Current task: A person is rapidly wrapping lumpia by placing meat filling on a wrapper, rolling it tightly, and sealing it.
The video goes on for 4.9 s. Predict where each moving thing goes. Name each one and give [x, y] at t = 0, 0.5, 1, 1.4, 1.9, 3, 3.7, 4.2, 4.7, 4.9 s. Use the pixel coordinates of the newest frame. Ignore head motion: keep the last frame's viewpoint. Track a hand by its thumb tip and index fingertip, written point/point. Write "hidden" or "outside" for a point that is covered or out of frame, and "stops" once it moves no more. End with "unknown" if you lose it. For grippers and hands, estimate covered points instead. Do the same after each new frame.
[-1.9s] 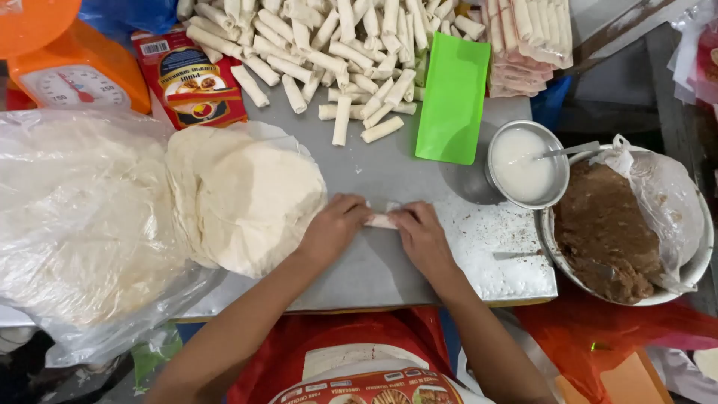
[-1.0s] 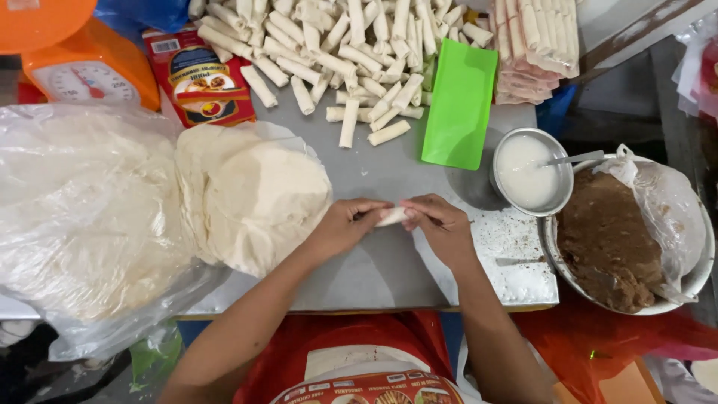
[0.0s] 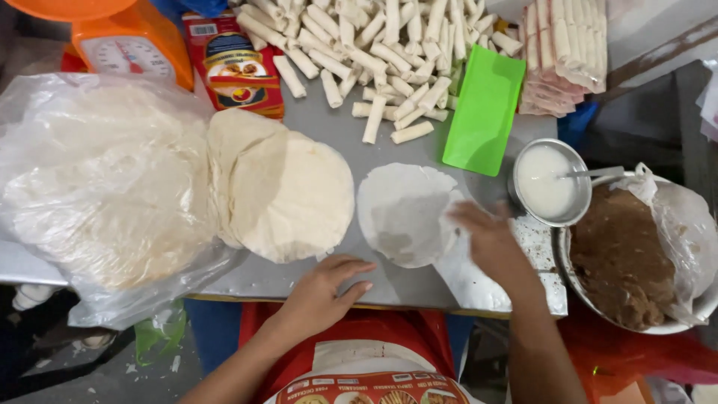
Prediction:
lumpia wrapper: [409, 213] [400, 233] [397, 231] [398, 228] [403, 232] [402, 232] [402, 231] [402, 233] [402, 233] [414, 219]
metal fork: [683, 313] [683, 313] [683, 313] [683, 313] hidden [536, 250] [416, 240] [409, 252] [502, 271] [547, 280]
dollop of meat filling: hidden hidden hidden hidden hidden [510, 241] [392, 242] [390, 245] [394, 246] hidden
left hand: [367, 287]/[376, 265] [385, 286]/[384, 271] [381, 278]/[392, 271] [383, 277]/[391, 270] [381, 280]/[395, 268] [380, 279]/[391, 270] [378, 281]/[387, 271] [383, 281]/[389, 271] [381, 277]/[388, 273] [396, 223]/[398, 222]
right hand: [489, 244]/[447, 217] [442, 231]/[463, 190] [382, 224]/[400, 187] [398, 244]/[418, 205] [650, 310]/[649, 299] [596, 286]/[557, 260] [462, 277]/[426, 244] [432, 300]/[423, 259] [590, 296]/[557, 272] [625, 298]/[624, 284]

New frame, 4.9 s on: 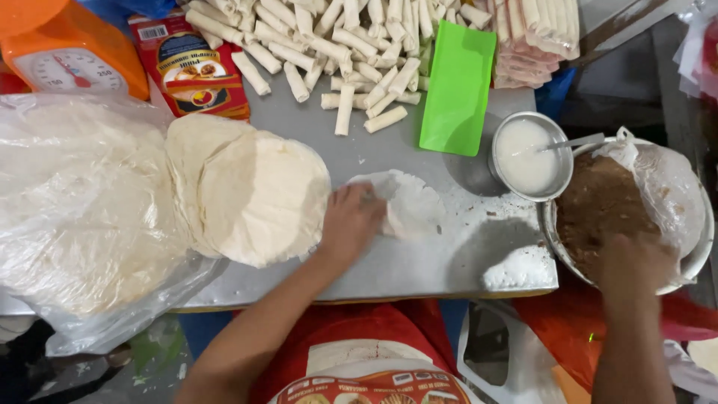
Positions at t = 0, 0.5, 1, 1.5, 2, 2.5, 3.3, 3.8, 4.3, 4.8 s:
lumpia wrapper: [397, 206] [387, 198] [385, 204] [392, 210] [382, 219] [384, 216] [389, 209] [393, 191] [375, 223] hidden
metal fork: [544, 259] [669, 274] stops
left hand: [379, 213]/[381, 211] [370, 235]/[384, 212] [342, 224]/[348, 217] [361, 232]/[361, 227] [371, 259]/[387, 238] [375, 229]/[383, 227] [379, 210]/[380, 207] [383, 186]/[386, 185] [389, 230]/[391, 217] [328, 327]/[341, 291]
right hand: [615, 265]/[614, 251] [383, 240]/[378, 225] [415, 243]/[407, 224] [439, 247]/[425, 229] [386, 260]/[375, 242] [388, 233]/[385, 231] [403, 212]/[396, 207] [407, 191]/[400, 186] [400, 217]/[392, 206] [294, 253]/[272, 232]

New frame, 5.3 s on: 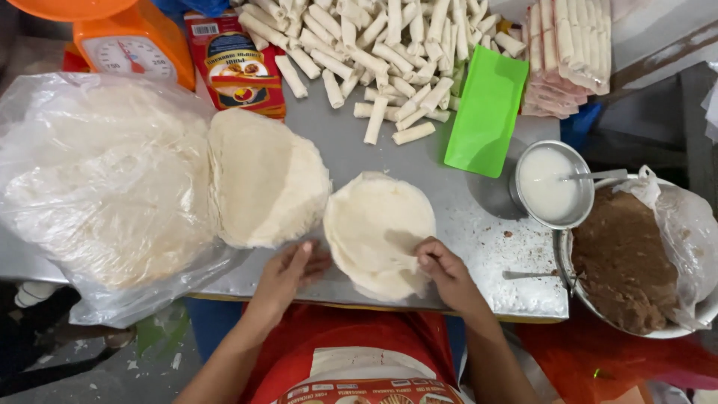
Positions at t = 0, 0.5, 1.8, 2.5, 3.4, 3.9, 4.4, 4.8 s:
small stack of lumpia wrappers: [379, 235] [410, 250] [471, 241] [420, 246] [435, 245] [551, 248] [389, 233] [345, 243]
peeled layer of lumpia wrappers: hidden hidden hidden hidden [359, 195] [295, 120] stops
left hand: [307, 243]/[318, 241] [379, 253]/[383, 235] [372, 220]/[359, 200] [386, 249]/[395, 252] [332, 162]/[329, 160] [286, 143]/[249, 104] [357, 230]/[364, 226] [334, 197]/[337, 185]
right hand: [424, 256]/[416, 260] [381, 279]/[388, 263] [439, 251]/[441, 243] [402, 252]/[420, 266] [466, 282]/[471, 237] [570, 284]/[574, 268] [404, 246]/[415, 256] [446, 231]/[434, 226]

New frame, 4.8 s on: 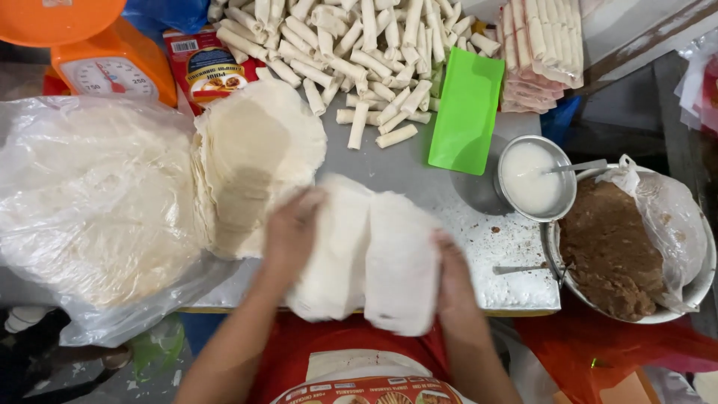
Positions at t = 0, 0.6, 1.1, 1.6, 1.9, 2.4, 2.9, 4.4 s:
small stack of lumpia wrappers: [333, 249] [252, 174] stops
lumpia wrapper: [402, 264] [395, 213] [383, 235] [376, 241] stops
left hand: [320, 204]/[323, 192] [353, 228]/[346, 202] [375, 293]/[366, 277] [380, 304]/[385, 287] [375, 306]/[384, 288] [370, 306]/[380, 291] [369, 293]/[377, 284] [374, 300]/[376, 292]
right hand: [432, 232]/[422, 228] [379, 275]/[373, 237] [526, 192]/[531, 176] [379, 253]/[384, 214] [367, 252]/[371, 211] [362, 244]/[364, 207] [464, 238]/[464, 221] [476, 287]/[475, 267]

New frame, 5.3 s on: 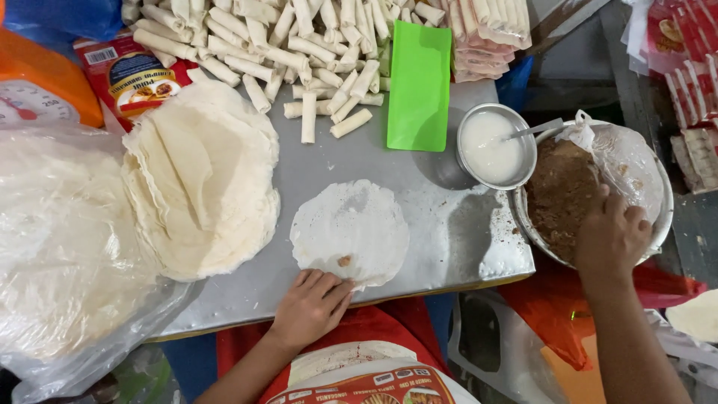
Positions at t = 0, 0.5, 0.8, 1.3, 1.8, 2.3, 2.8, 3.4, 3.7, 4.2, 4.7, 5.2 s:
metal fork: [546, 220] [510, 208] [364, 253] [384, 255] [511, 202] [636, 249] stops
lumpia wrapper: [350, 233] [349, 234] [348, 236] [350, 236] [360, 220] [346, 221] [348, 218] [348, 211] [350, 210] [353, 202] [355, 197] [362, 172]
dollop of meat filling: hidden [479, 206] [341, 258] [349, 259] [354, 239] hidden hidden hidden hidden hidden hidden hidden
left hand: [350, 291]/[352, 284] [351, 290]/[351, 282] [344, 288]/[351, 281] [346, 289]/[352, 282] [342, 202]/[337, 189] [346, 259]/[349, 249] [328, 260]/[331, 244] [339, 253]/[349, 234] [342, 232]/[346, 232] [341, 206]/[339, 206] [348, 198]/[349, 198] [353, 177]/[358, 175]
right hand: [596, 208]/[606, 184] [563, 239]/[535, 223] [414, 265]/[371, 251] [448, 264]/[401, 250] [506, 207]/[507, 200] [374, 254]/[360, 244] [376, 250]/[371, 244] [358, 250]/[349, 237] [358, 238]/[349, 234] [363, 207]/[359, 207] [364, 198]/[357, 193] [374, 181]/[363, 170]

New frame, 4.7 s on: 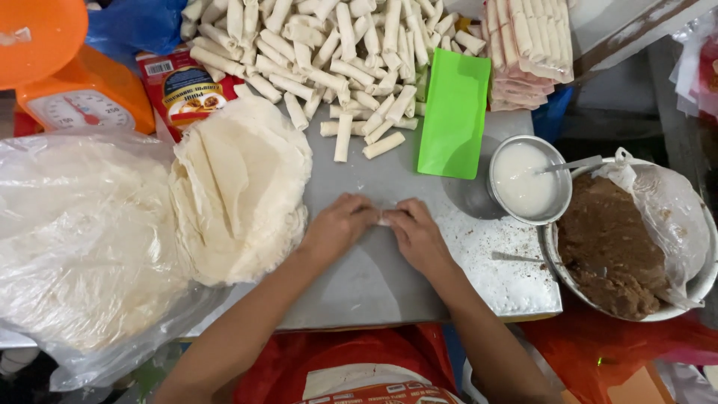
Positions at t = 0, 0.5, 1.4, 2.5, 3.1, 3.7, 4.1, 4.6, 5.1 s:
lumpia wrapper: [383, 218] [391, 194] hidden hidden hidden hidden hidden hidden hidden
lumpia wrapper: hidden hidden [354, 204] [381, 247] [384, 243] [380, 281] [415, 264] [463, 251] [431, 240]
lumpia wrapper: hidden hidden hidden hidden hidden hidden [339, 262] [252, 190] [251, 196]
left hand: [375, 218]/[376, 218] [382, 199]/[388, 197] [321, 195]/[333, 186] [375, 256]/[369, 237] [356, 247]/[359, 236] [363, 258]/[369, 252] [299, 242]/[313, 223] [261, 218]/[172, 174] [365, 241]/[397, 240]
right hand: [391, 220]/[384, 214] [403, 203]/[393, 192] [392, 249]/[387, 227] [394, 255]/[393, 246] [418, 244]/[408, 233] [391, 261]/[386, 259] [445, 246]/[443, 239] [492, 257]/[490, 244] [478, 248]/[462, 239]

